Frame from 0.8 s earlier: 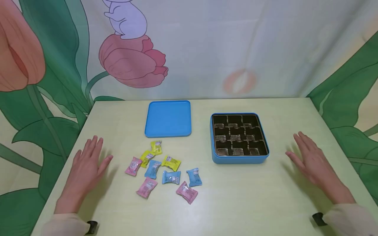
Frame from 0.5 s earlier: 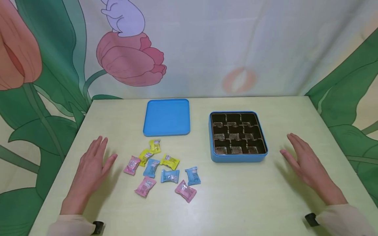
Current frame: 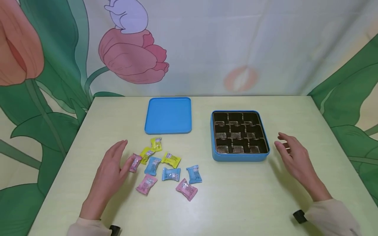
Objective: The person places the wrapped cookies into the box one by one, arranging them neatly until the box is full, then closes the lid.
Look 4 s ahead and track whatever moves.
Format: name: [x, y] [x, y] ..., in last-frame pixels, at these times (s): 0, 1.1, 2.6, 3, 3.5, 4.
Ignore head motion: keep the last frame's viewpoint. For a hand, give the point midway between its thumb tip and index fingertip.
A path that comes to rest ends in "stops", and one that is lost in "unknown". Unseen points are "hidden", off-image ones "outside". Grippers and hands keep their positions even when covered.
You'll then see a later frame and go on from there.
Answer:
blue wrapped cookie: [194, 174] [194, 174] [195, 174] [196, 174] [196, 169] [196, 154]
left hand: [133, 146] [177, 162] [190, 165] [191, 165] [193, 163] [195, 151]
right hand: [263, 135] [255, 132] stops

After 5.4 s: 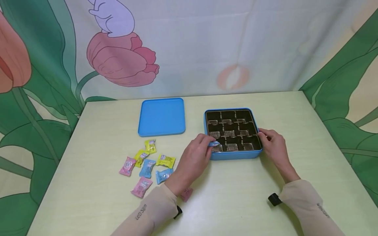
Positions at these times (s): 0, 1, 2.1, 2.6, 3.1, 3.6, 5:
left hand: [207, 141] [209, 143] [210, 143] [199, 141] [181, 143] [158, 148] [153, 158]

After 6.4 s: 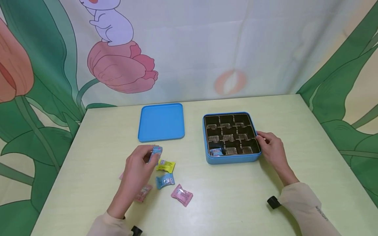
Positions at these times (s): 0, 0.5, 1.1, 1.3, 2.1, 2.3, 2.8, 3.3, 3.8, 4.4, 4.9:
blue wrapped cookie: [156, 153] [176, 147] [196, 144] [200, 144] [216, 145] [220, 146] [227, 146] [232, 146] [236, 149] stops
left hand: [158, 148] [174, 141] [191, 137] [195, 138] [209, 138] [212, 136] [218, 137] [223, 138] [226, 142] [227, 144] [228, 146]

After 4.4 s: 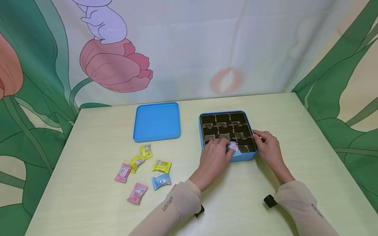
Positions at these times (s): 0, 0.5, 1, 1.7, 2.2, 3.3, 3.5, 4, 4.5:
left hand: [223, 143] [224, 145] [222, 147] [218, 143] [207, 141] [174, 147] [170, 150] [166, 164] [165, 172]

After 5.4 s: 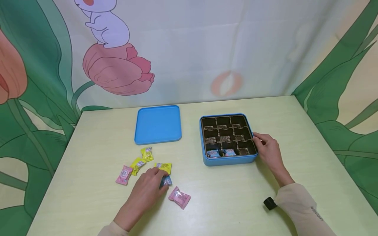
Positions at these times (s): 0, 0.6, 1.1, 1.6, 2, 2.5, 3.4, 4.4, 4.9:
blue wrapped cookie: [164, 182] [166, 180] [175, 172] [186, 162] [196, 158] [203, 156] [221, 152] [240, 150] [243, 148]
left hand: [166, 174] [168, 173] [177, 165] [184, 158] [192, 154] [198, 148] [213, 145] [231, 143] [234, 141]

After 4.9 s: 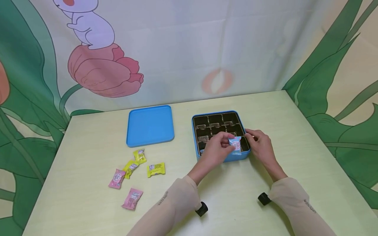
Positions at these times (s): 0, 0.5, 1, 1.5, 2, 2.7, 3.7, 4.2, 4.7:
blue wrapped cookie: [235, 146] [238, 145] [243, 147] [240, 149] stops
left hand: [226, 140] [229, 139] [231, 141] [230, 143] [223, 139] [200, 135] [163, 145] [153, 150] [153, 157]

